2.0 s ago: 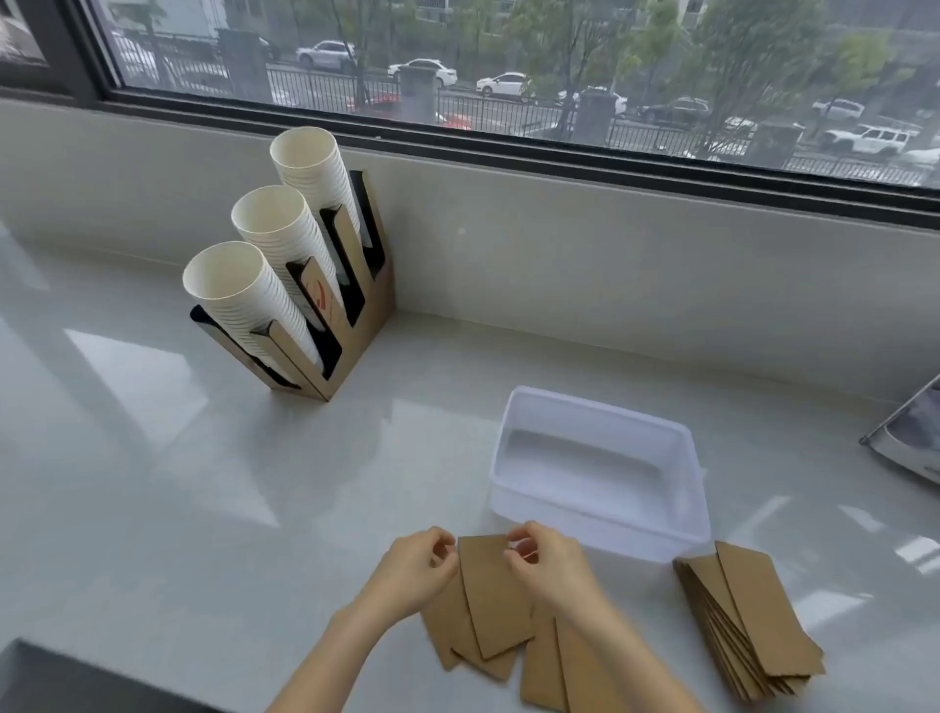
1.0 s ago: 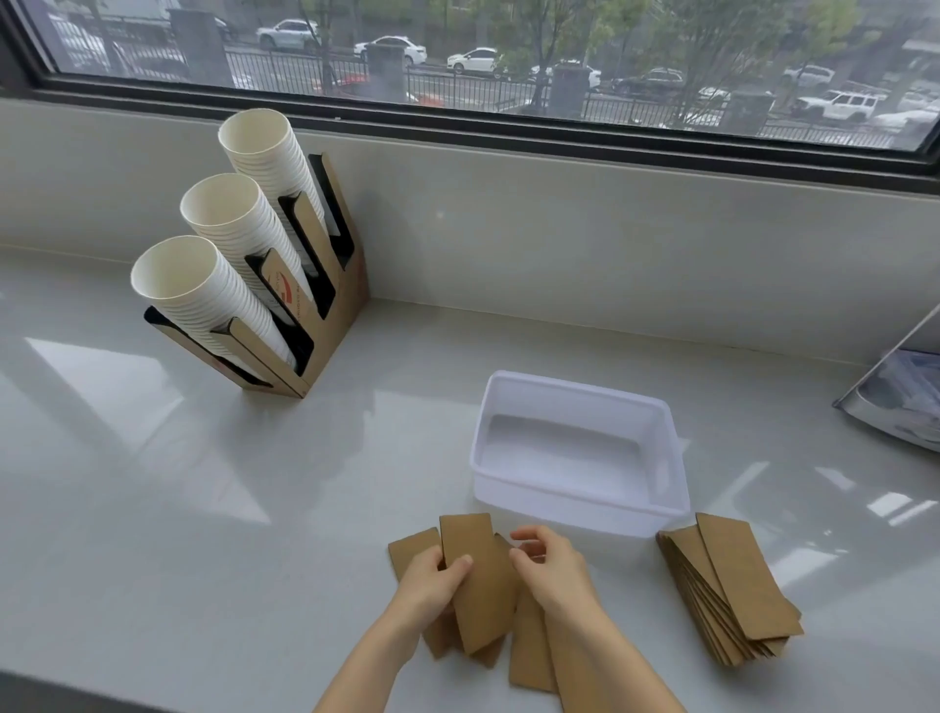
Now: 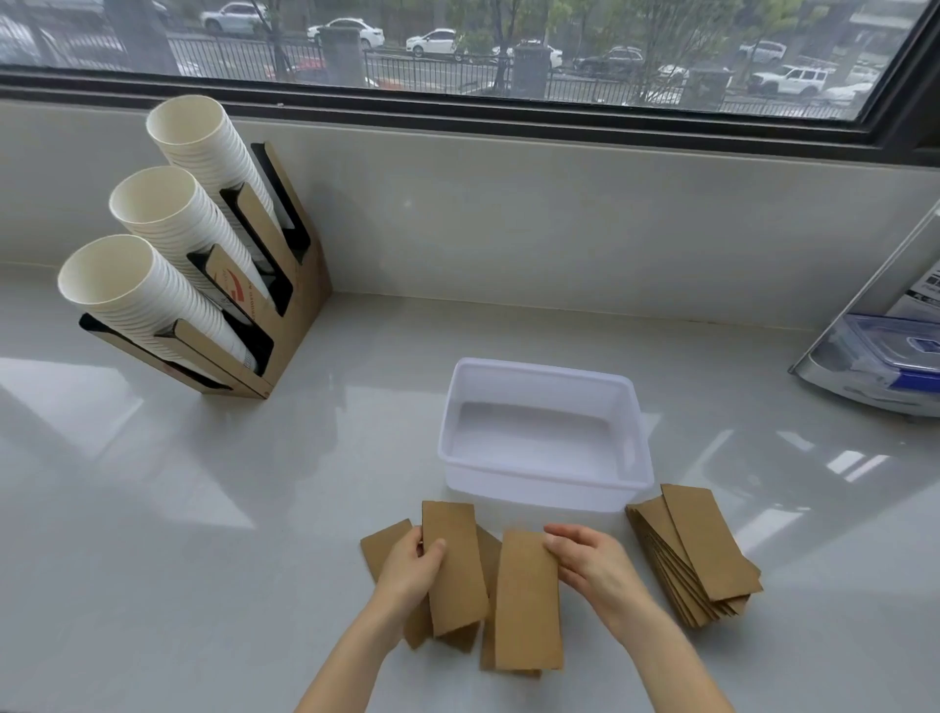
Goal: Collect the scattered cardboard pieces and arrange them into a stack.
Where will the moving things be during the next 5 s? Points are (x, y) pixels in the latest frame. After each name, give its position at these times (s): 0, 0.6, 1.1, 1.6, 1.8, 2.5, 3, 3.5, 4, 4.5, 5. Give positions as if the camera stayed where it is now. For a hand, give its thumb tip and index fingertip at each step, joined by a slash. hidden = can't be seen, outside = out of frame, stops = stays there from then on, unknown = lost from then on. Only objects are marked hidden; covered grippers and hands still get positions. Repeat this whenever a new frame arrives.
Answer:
brown cardboard sleeve: (527, 600) (461, 566) (428, 558) (427, 559) (448, 571) hidden hidden hidden hidden hidden hidden
brown cardboard sleeve: (489, 625) (489, 625) (510, 611) (512, 595) (502, 579) (432, 566) (382, 558) (371, 551) hidden hidden hidden
brown cardboard sleeve: (486, 566) (486, 566) (486, 566) (486, 566) (486, 566) (486, 566) (459, 586) (470, 575) (411, 563) (329, 562) (311, 571)
brown cardboard sleeve: (386, 559) (386, 559) (386, 559) (386, 559) (386, 559) (386, 559) (386, 559) (386, 559) (386, 559) (386, 559) (393, 583)
left hand: (441, 534)/(450, 528) (461, 544)/(468, 529) (426, 533)/(432, 522) (425, 536)/(434, 519) (443, 542)/(456, 527) (438, 551)/(435, 531) (390, 542)/(391, 528) (378, 537)/(381, 524) (392, 530)/(406, 528) (331, 545)/(336, 535) (309, 550)/(311, 541)
right hand: (543, 539)/(538, 527) (497, 511)/(497, 503) (502, 580)/(531, 530) (528, 533)/(509, 527) (517, 514)/(501, 507) (486, 521)/(488, 511) (465, 575)/(500, 526) (493, 528)/(483, 509) (429, 512)/(432, 495) (398, 559)/(429, 525) (396, 576)/(429, 544)

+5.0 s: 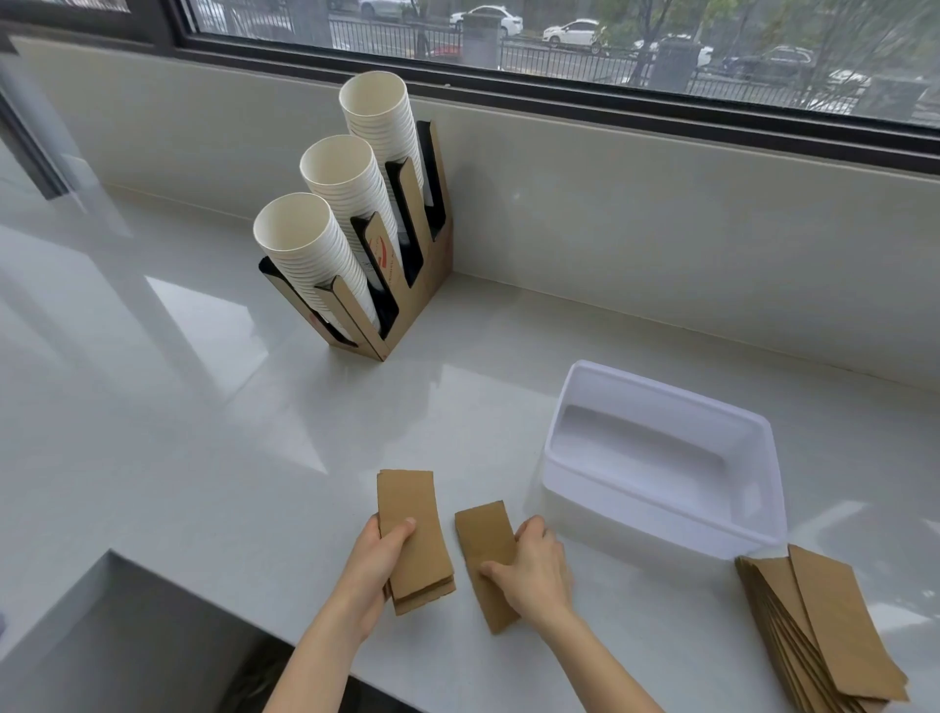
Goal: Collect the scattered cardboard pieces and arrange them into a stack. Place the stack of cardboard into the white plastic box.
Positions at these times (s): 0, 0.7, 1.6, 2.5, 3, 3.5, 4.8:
brown cardboard sleeve: (416, 532) (435, 538) hidden hidden hidden hidden hidden
brown cardboard sleeve: (489, 566) (484, 521) (485, 538) (640, 567) (854, 628) (934, 648) hidden
stack of brown cardboard sleeves: (825, 632) (825, 632) (825, 632) (825, 632) (825, 632) (825, 632) (809, 653)
left hand: (414, 511)/(413, 504) (442, 504)/(457, 503) (480, 513)/(496, 506) (610, 541)/(622, 533) (775, 590)/(755, 568) (839, 611)/(813, 584) (836, 641)/(820, 628)
right hand: (484, 559)/(519, 537) (495, 509)/(496, 497) (497, 521)/(502, 510) (645, 548)/(641, 537) (822, 594)/(807, 579) (893, 607)/(880, 598) (814, 629)/(800, 640)

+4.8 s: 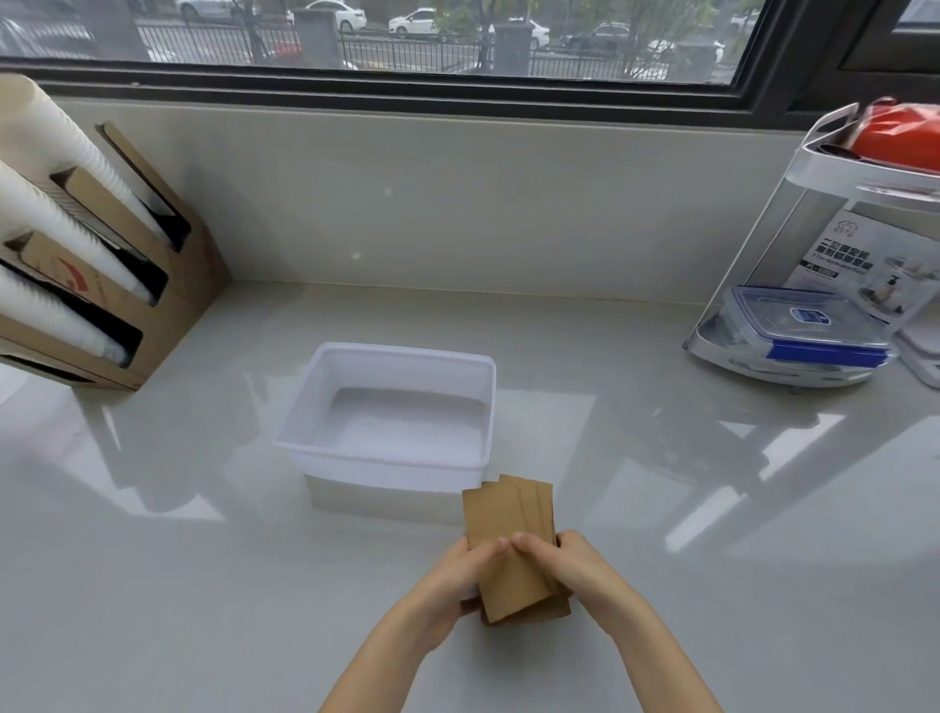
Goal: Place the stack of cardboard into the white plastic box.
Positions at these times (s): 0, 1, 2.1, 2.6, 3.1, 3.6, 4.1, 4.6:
stack of brown cardboard sleeves: (513, 551) (467, 557) (429, 508) (428, 513) (423, 525) (407, 542) stops
left hand: (510, 535)/(515, 527) (459, 564)/(460, 534) (413, 561)/(422, 483) (428, 576)/(418, 477) (413, 582)/(412, 497) (381, 580)/(408, 492) (384, 593)/(379, 490) (387, 590)/(368, 478)
right hand: (511, 530)/(523, 542) (462, 539)/(477, 528) (419, 563)/(445, 475) (424, 570)/(447, 489) (410, 592)/(412, 527) (399, 573)/(431, 466) (426, 583)/(437, 494) (428, 576)/(437, 499)

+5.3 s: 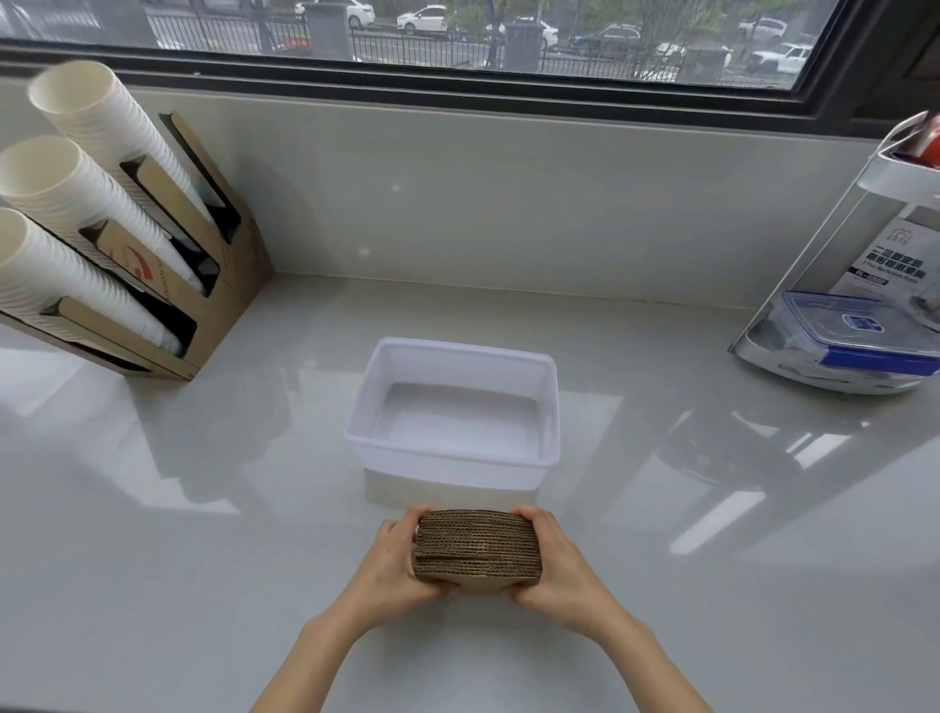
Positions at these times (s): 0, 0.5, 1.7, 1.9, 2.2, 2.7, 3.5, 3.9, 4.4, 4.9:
stack of brown cardboard sleeves: (476, 550) (482, 510) (475, 412) (471, 409) (463, 408) (463, 379) (426, 406) (407, 407) (399, 410) (397, 410)
left hand: (464, 590)/(449, 510) (458, 537)/(454, 466) (458, 388)/(466, 367) (455, 381)/(461, 360) (453, 372)/(439, 357) (372, 333)/(379, 328) (357, 371)/(375, 366) stops
right hand: (502, 585)/(499, 511) (509, 561)/(503, 477) (473, 381)/(462, 373) (460, 388)/(458, 366) (453, 386)/(451, 390) (469, 358)/(457, 375) (419, 379)/(428, 404) (400, 378)/(418, 408) (396, 373)/(409, 407) (385, 371)/(406, 403)

